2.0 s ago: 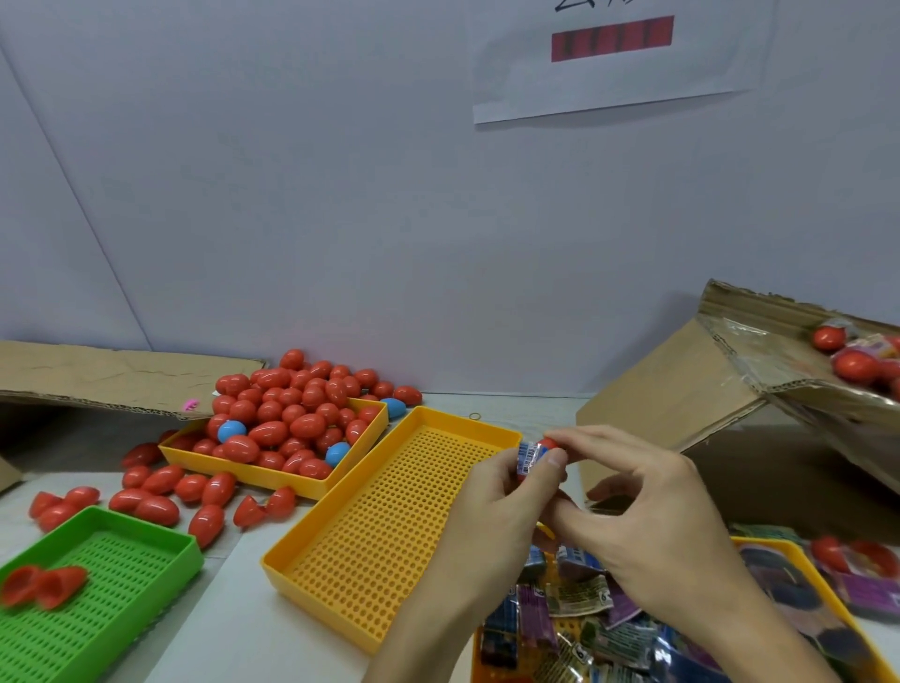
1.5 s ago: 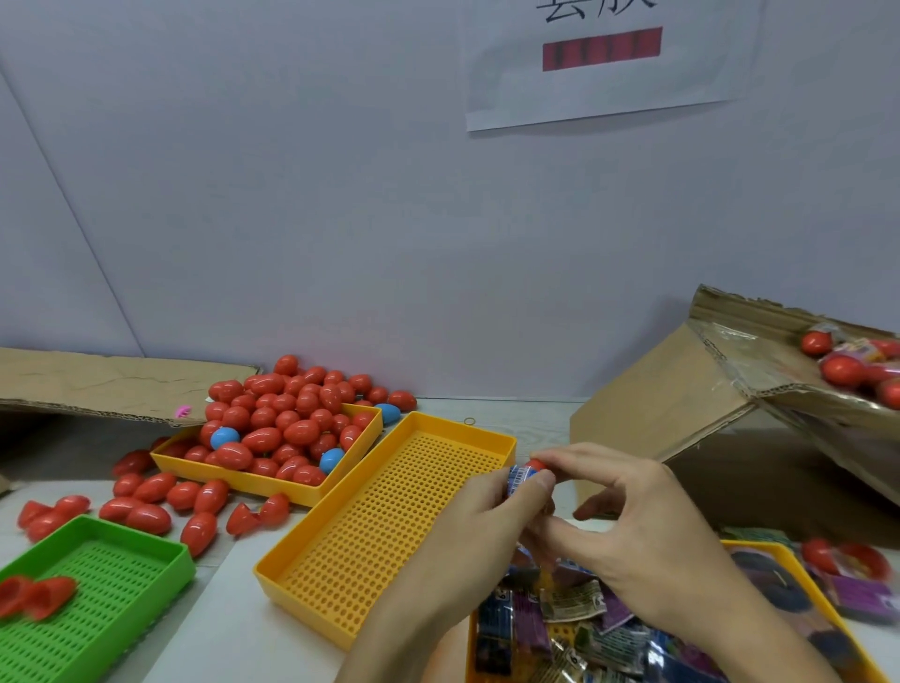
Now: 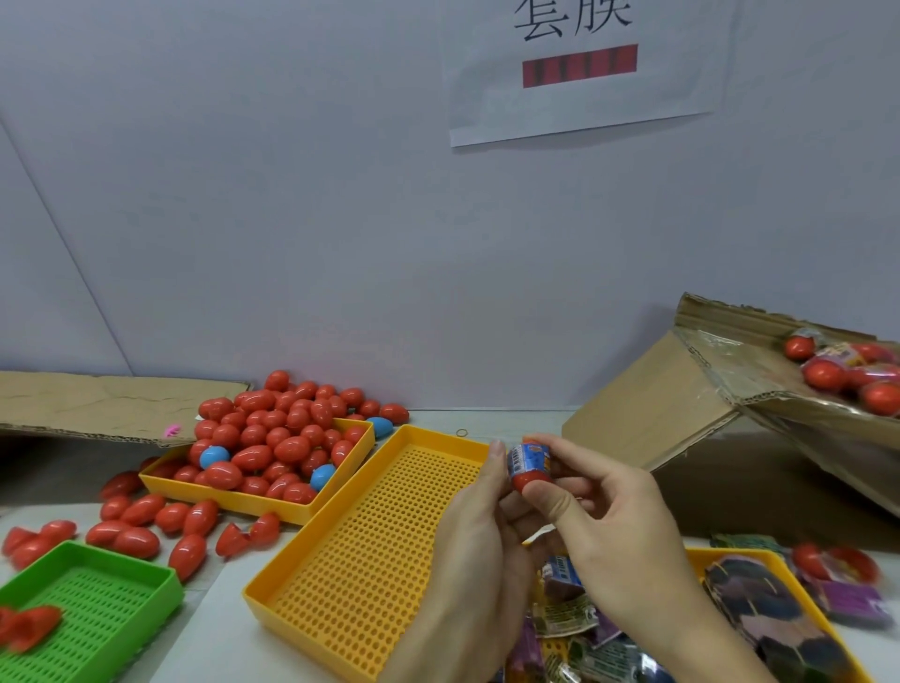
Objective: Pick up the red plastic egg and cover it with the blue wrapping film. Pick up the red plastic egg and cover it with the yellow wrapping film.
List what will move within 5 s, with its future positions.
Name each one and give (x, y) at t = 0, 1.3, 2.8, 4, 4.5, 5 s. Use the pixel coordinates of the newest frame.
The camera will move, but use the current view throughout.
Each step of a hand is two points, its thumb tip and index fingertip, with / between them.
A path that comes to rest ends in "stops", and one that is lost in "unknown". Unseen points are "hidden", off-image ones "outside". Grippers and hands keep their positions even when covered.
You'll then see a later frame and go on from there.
red plastic egg: hidden hidden (535, 383) (496, 475) (502, 479) (503, 481)
left hand: (513, 443)/(576, 475) (532, 385)/(538, 376) (536, 367)/(548, 366) (478, 456)/(521, 449) (488, 461)/(529, 455) (510, 461)/(539, 468)
right hand: (519, 486)/(520, 445) (538, 481)/(516, 485) (607, 469)/(586, 464) (541, 619)/(547, 615) (553, 550)/(590, 595) (572, 580)/(629, 622)

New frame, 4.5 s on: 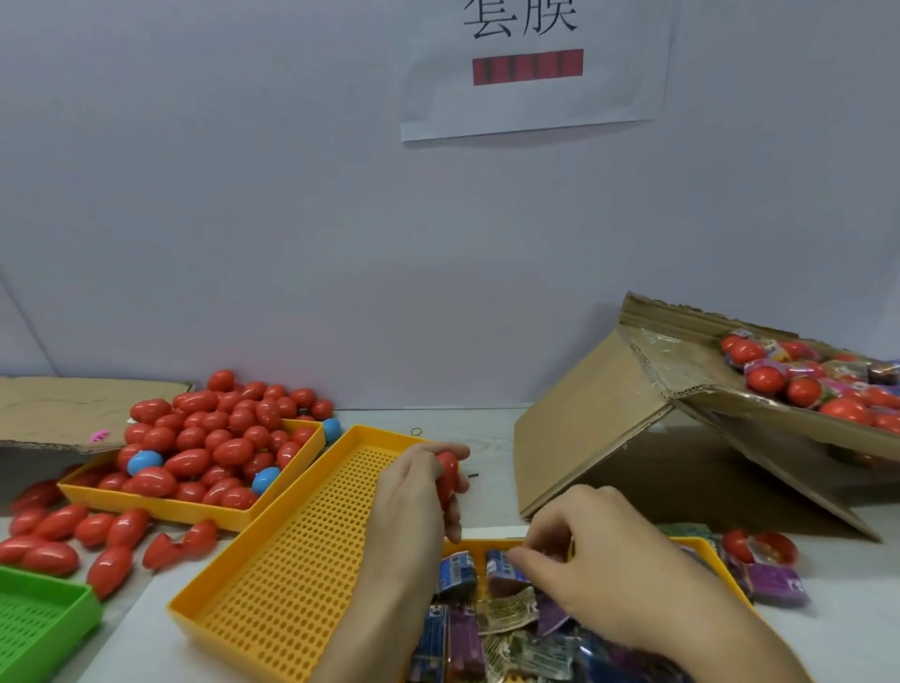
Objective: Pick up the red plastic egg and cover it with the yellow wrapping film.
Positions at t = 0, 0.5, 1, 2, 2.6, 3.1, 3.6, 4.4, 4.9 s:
red plastic egg: (446, 477) (445, 480) (442, 474) (453, 488) (472, 510) (454, 501) (459, 509) (454, 498) (439, 485)
yellow wrapping film: (506, 611) (506, 611) (501, 615) (524, 584) (533, 554) (517, 502) (533, 489) (515, 505) (498, 469)
green wrapping film: hidden hidden hidden hidden hidden (493, 494) (498, 514) (524, 598) (524, 598)
left hand: (432, 460)/(472, 452) (453, 459)/(482, 466) (444, 457)/(471, 458) (458, 470)/(480, 474) (504, 506)/(517, 527) (525, 498)/(490, 522) (538, 523)/(491, 533) (523, 461)/(523, 492) (513, 464)/(493, 474)
right hand: (493, 547)/(529, 591) (513, 577)/(565, 615) (502, 600)/(534, 617) (525, 551)/(540, 583) (530, 523)/(542, 575) (529, 485)/(527, 488) (539, 457)/(541, 465) (517, 463)/(515, 475) (515, 453)/(515, 439)

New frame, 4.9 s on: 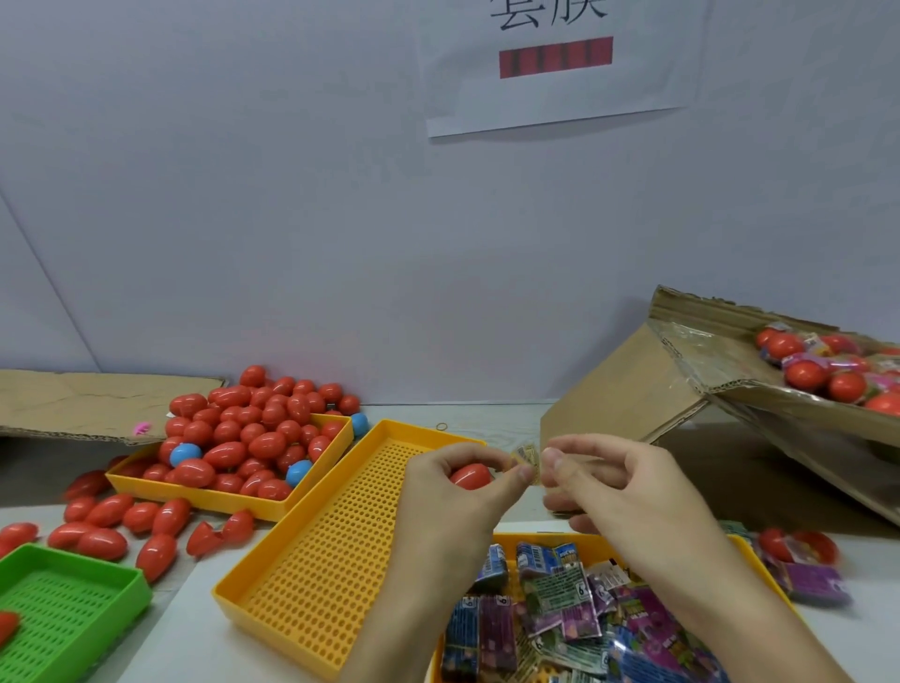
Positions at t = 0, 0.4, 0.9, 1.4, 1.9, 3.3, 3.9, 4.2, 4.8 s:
red plastic egg: (472, 477) (487, 484) (492, 487) (482, 480) (465, 475) (477, 482) (479, 480) (476, 476) (489, 460)
yellow wrapping film: (530, 462) (546, 469) (535, 463) (550, 474) (532, 473) (537, 472) (556, 452) (553, 457) (550, 457)
left hand: (546, 457)/(526, 467) (562, 463)/(547, 473) (539, 475)/(535, 460) (546, 461)/(544, 479) (517, 453)/(526, 464) (528, 453)/(537, 464) (479, 423)/(512, 461) (478, 461)/(506, 451) (508, 454)/(519, 443)
right hand: (548, 446)/(547, 433) (545, 455)/(547, 422) (554, 468)/(546, 424) (549, 465)/(547, 426) (541, 471)/(543, 453) (546, 448)/(538, 457) (561, 447)/(564, 441) (556, 450)/(563, 450) (557, 448)/(562, 440)

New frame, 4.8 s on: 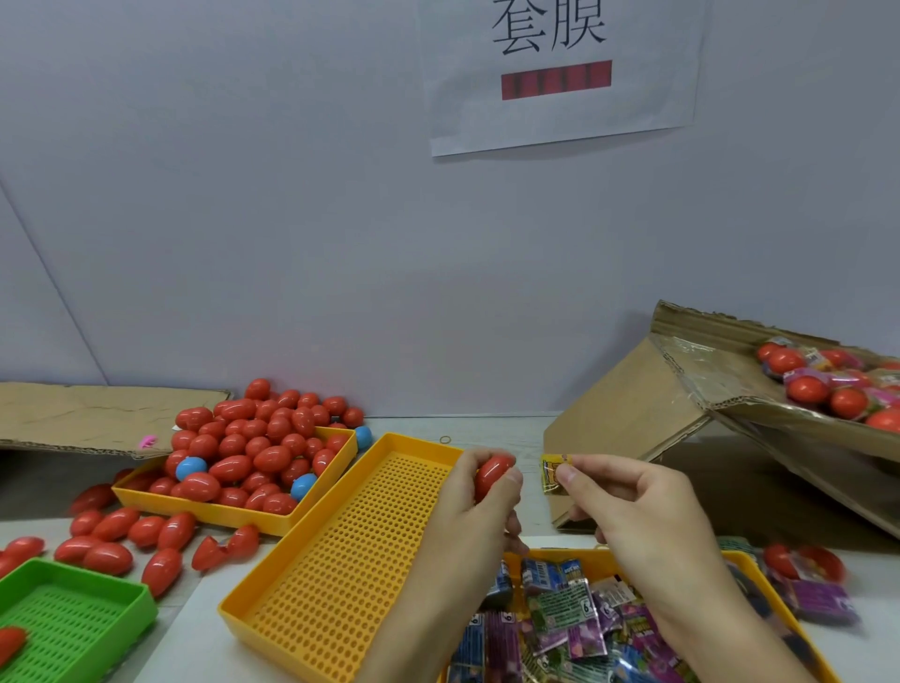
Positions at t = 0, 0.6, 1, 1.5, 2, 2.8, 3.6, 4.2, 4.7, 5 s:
red plastic egg: (494, 476) (517, 480) (515, 477) (518, 475) (525, 483) (527, 481) (535, 493) (539, 497) (540, 502) (536, 495)
yellow wrapping film: (554, 473) (563, 459) (559, 466) (548, 465) (542, 460) (546, 475) (556, 484) (559, 491) (557, 495) (552, 488)
left hand: (512, 470)/(523, 459) (529, 472)/(533, 455) (524, 468)/(526, 450) (526, 459)/(523, 450) (521, 471)/(523, 459) (549, 480)/(536, 453) (574, 510)/(547, 465) (577, 513)/(554, 471) (578, 515)/(559, 471) (575, 503)/(560, 473)
right hand: (561, 464)/(566, 456) (565, 462)/(567, 454) (561, 460)/(570, 456) (553, 466)/(555, 461) (551, 471)/(548, 460) (557, 460)/(550, 466) (560, 456)/(554, 461) (557, 460)/(548, 468) stops

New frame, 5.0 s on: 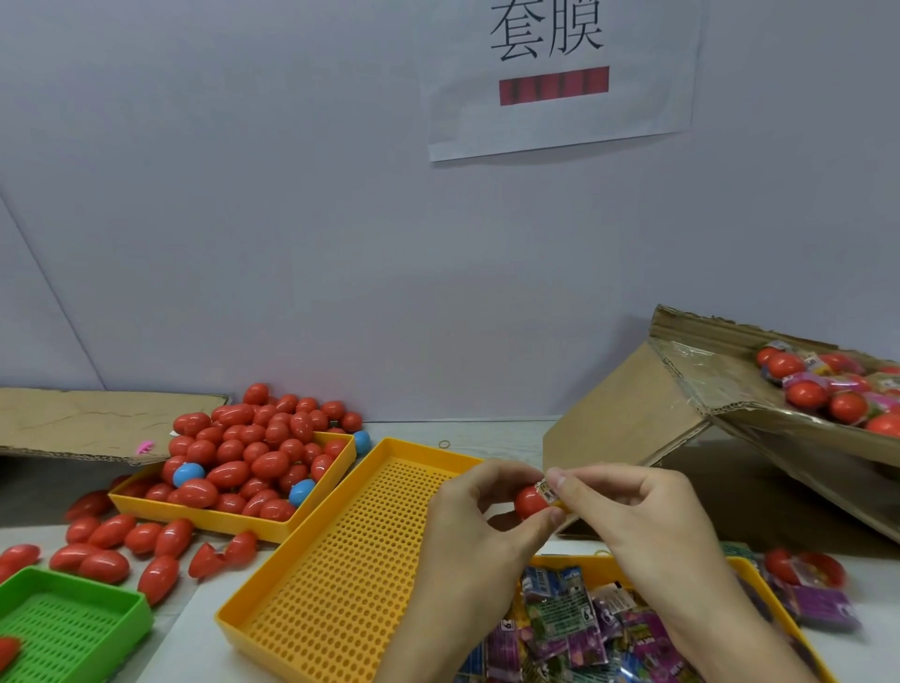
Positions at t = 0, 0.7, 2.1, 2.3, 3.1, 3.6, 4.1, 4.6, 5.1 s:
red plastic egg: (536, 501) (523, 479) (528, 487) (523, 487) (518, 485) (528, 486) (530, 478) (530, 485) (514, 492)
yellow wrapping film: (551, 494) (538, 465) (533, 476) (528, 477) (523, 474) (533, 482) (528, 472) (530, 482) (513, 484)
left hand: (575, 509)/(559, 479) (550, 473)/(534, 456) (507, 452)/(545, 481) (506, 452)/(546, 473) (542, 471)/(543, 502) (521, 461)/(557, 486) (535, 463)/(560, 486) (535, 465)/(559, 507) (543, 470)/(549, 513)
right hand: (551, 470)/(544, 476) (507, 506)/(530, 453) (507, 512)/(517, 443) (501, 513)/(508, 451) (513, 508)/(515, 464) (507, 515)/(520, 465) (510, 515)/(512, 436) (513, 513)/(516, 448) (511, 520)/(513, 476)

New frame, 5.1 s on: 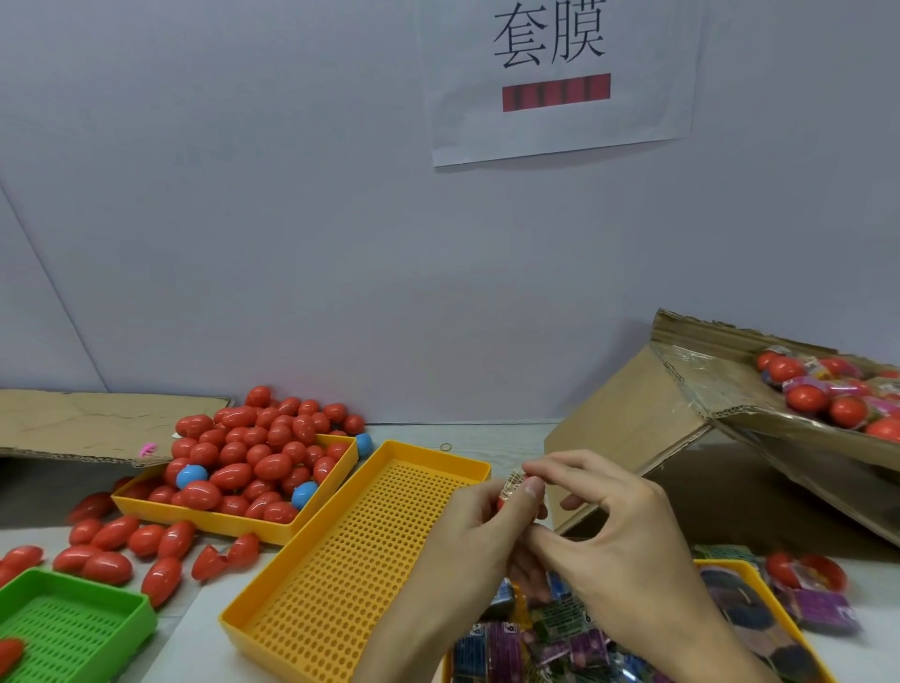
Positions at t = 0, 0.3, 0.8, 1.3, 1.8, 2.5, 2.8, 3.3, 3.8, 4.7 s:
red plastic egg: (517, 494) (531, 481) (541, 477) (519, 495) (522, 497) (530, 493) (530, 489) (542, 491) (537, 489) (536, 468)
yellow wrapping film: (516, 487) (534, 477) (541, 480) (515, 492) (525, 494) (531, 494) (533, 493) (550, 495) (540, 489) (539, 472)
left hand: (547, 473)/(552, 516) (514, 457)/(547, 501) (526, 453)/(566, 488) (548, 472)/(547, 530) (518, 468)/(550, 493) (531, 468)/(541, 522) (520, 458)/(565, 487) (559, 469)/(591, 511) (535, 458)/(580, 481) (537, 464)/(529, 464)
right hand: (514, 523)/(517, 479) (512, 519)/(524, 450) (518, 511)/(526, 444) (514, 523)/(515, 476) (508, 531)/(510, 468) (512, 531)/(501, 480) (509, 524)/(505, 448) (522, 520)/(519, 450) (514, 521)/(516, 449) (514, 491)/(527, 421)

